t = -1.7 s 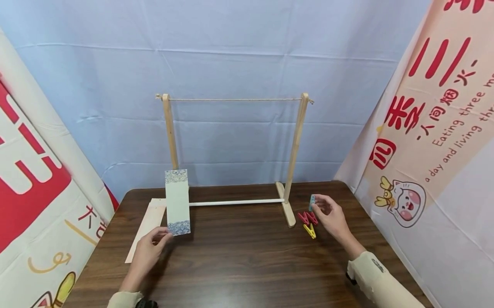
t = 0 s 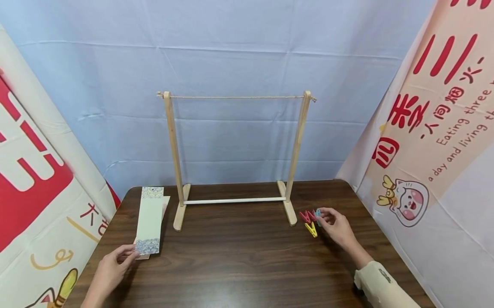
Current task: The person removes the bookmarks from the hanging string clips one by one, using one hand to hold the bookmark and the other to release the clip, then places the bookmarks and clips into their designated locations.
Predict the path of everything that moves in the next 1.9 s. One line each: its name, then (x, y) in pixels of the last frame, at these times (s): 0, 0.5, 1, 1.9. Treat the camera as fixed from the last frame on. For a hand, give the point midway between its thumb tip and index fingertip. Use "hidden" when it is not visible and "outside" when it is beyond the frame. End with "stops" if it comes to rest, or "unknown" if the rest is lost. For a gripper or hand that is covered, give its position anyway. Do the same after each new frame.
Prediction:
pale green bookmark with blue patterned ends: (150, 220) (147, 224) (145, 229) (146, 234)
left hand: (144, 250) (137, 251) (133, 254) (133, 257)

